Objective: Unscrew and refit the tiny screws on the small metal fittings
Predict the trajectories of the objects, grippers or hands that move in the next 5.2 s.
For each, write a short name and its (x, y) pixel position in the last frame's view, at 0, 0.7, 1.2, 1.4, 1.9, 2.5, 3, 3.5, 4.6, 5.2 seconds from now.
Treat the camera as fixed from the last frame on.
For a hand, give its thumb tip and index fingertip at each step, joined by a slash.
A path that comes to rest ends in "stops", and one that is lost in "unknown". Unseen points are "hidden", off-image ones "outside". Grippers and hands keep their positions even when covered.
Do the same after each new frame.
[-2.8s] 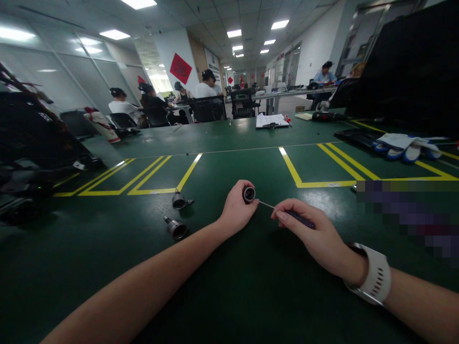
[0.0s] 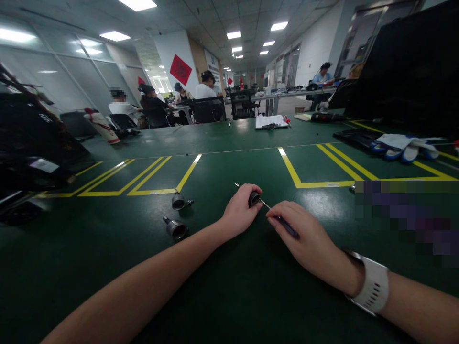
purple-handled screwdriver: (278, 217) (286, 210) (283, 205) (282, 204) (282, 206) (283, 205) (284, 204) (287, 202) (282, 209) (282, 206)
left hand: (259, 205)/(262, 194) (260, 204)/(259, 195) (259, 205)/(258, 196) (260, 205)/(258, 196) (259, 205)/(260, 197) (256, 205)/(255, 192) (248, 205)/(253, 190) (250, 203)/(253, 190) (257, 205)/(258, 193) (260, 203)/(256, 191)
right hand: (272, 222)/(265, 224) (275, 211)/(272, 215) (283, 203)/(280, 210) (283, 201)/(281, 207) (281, 203)/(280, 211) (282, 200)/(282, 208) (283, 201)/(284, 208) (287, 200)/(284, 208) (275, 210)/(270, 213) (275, 206)/(269, 209)

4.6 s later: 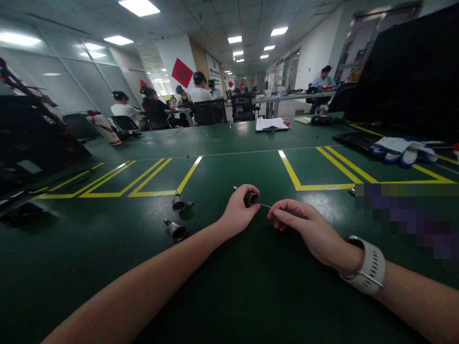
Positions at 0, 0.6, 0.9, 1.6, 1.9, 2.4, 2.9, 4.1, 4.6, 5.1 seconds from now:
purple-handled screwdriver: (282, 211) (281, 207) (280, 206) (281, 208) (281, 207) (280, 208) (281, 207) (291, 200) (282, 200) (245, 187)
left hand: (257, 206)/(259, 195) (260, 205)/(256, 193) (261, 206)/(257, 193) (260, 206)/(257, 195) (260, 206)/(256, 193) (259, 207)/(257, 194) (253, 205)/(253, 191) (252, 199)/(253, 188) (259, 206)/(256, 196) (211, 191)/(210, 180)
right hand: (275, 212)/(270, 215) (275, 208)/(269, 210) (278, 205)/(272, 209) (276, 207)/(271, 212) (276, 207)/(271, 211) (277, 207)/(271, 212) (278, 206)/(274, 211) (284, 199)/(281, 199) (277, 207)/(271, 203) (240, 205)/(240, 196)

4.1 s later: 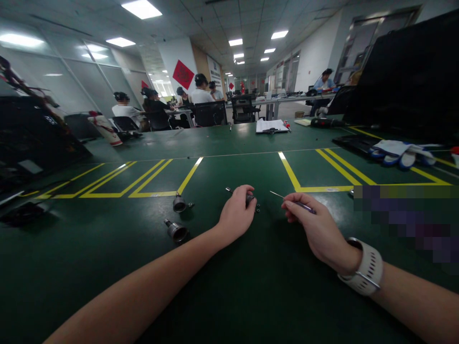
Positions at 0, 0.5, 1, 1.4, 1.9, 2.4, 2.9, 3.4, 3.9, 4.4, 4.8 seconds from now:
purple-handled screwdriver: (292, 202) (283, 201) (246, 189) (273, 174) (335, 163) (327, 159) (280, 196) (301, 241) (289, 244) (291, 267) (278, 265)
small metal fitting: (249, 199) (254, 203) hidden hidden hidden hidden (329, 176) stops
small metal fitting: (176, 231) (176, 231) (176, 231) (176, 231) (173, 232) (183, 233) (254, 228) (229, 214) (242, 220) (245, 222) (246, 226)
tiny metal nut: hidden hidden hidden hidden hidden hidden hidden (259, 257) (259, 257) (255, 242) (248, 231)
left hand: (254, 200)/(254, 190) (260, 208)/(257, 198) (213, 192)/(213, 181) (166, 201)/(166, 194) (179, 224)/(179, 222) (200, 240)/(199, 243) (277, 251)/(275, 251) (235, 217)/(238, 201) (244, 231)/(247, 208) (247, 234)/(249, 211) (248, 238)/(251, 214)
right hand: (285, 201)/(282, 201) (278, 209)/(272, 204) (241, 207)/(241, 198) (271, 187)/(270, 178) (322, 174)/(325, 168) (320, 167)/(314, 167) (274, 203)/(269, 197) (291, 215)/(299, 245) (275, 223)/(286, 254) (277, 257)/(282, 282) (267, 268)/(266, 279)

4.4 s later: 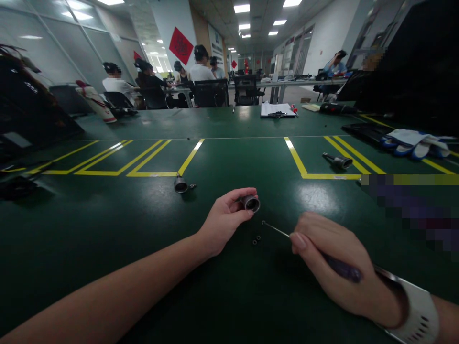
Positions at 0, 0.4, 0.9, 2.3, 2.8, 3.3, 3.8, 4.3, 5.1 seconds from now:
purple-handled screwdriver: (310, 248) (293, 245) (292, 248) (306, 229) (313, 242) (299, 251) (291, 247) (290, 249) (308, 244)
tiny metal nut: (263, 223) (254, 212) hidden hidden hidden hidden hidden hidden hidden
tiny metal nut: (258, 238) (258, 238) (258, 238) (258, 238) (270, 241) (255, 210) hidden hidden hidden
left hand: (255, 214)/(258, 192) (257, 219)/(260, 195) (256, 214)/(261, 202) (255, 211)/(258, 196) (254, 212)/(253, 193) (256, 212)/(256, 191) (259, 215)/(262, 199) (257, 211)/(262, 197) (252, 212)/(251, 191)
right hand: (294, 237)/(298, 262) (281, 248)/(278, 259) (279, 252)/(275, 261) (296, 207)/(303, 240) (286, 225)/(307, 261) (289, 250)/(284, 265) (279, 249)/(280, 261) (278, 252)/(278, 263) (294, 231)/(301, 262)

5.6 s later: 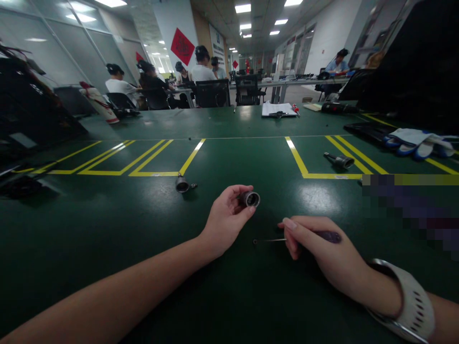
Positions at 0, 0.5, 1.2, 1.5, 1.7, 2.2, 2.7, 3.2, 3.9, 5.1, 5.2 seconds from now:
purple-handled screwdriver: (299, 239) (313, 250) (299, 244) (298, 245) (296, 248) (313, 241) (321, 228) (312, 227) (314, 210) (311, 211) (309, 212)
small metal fitting: (250, 200) (251, 199) (256, 213) (255, 212) (256, 213) (254, 204) (262, 184) (264, 197) stops
tiny metal nut: (255, 242) (261, 219) hidden hidden hidden hidden hidden hidden hidden hidden hidden
left hand: (256, 209)/(252, 190) (252, 202)/(257, 184) (259, 210)/(268, 199) (258, 208)/(267, 198) (257, 209)/(267, 200) (256, 213)/(261, 197) (275, 194)/(264, 182) (279, 198)/(269, 201) (274, 199)/(270, 203) (272, 200)/(269, 204) (276, 200)/(269, 203)
right hand: (283, 220)/(297, 257) (301, 243)/(303, 270) (285, 246)/(283, 258) (285, 247)/(283, 258) (284, 249)/(280, 259) (303, 239)/(299, 256) (309, 232)/(309, 237) (304, 227)/(299, 237) (309, 205)/(301, 218) stops

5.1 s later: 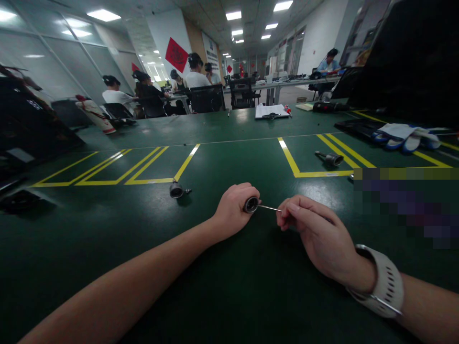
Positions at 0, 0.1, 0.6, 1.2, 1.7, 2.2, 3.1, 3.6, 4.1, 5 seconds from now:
right hand: (287, 204)/(282, 219) (286, 204)/(282, 219) (282, 212)/(278, 227) (284, 209)/(278, 223) (289, 201)/(283, 214) (285, 206)/(283, 221) (286, 202)/(284, 216) (283, 213)/(279, 228) (287, 209)/(280, 221) (285, 206)/(280, 219)

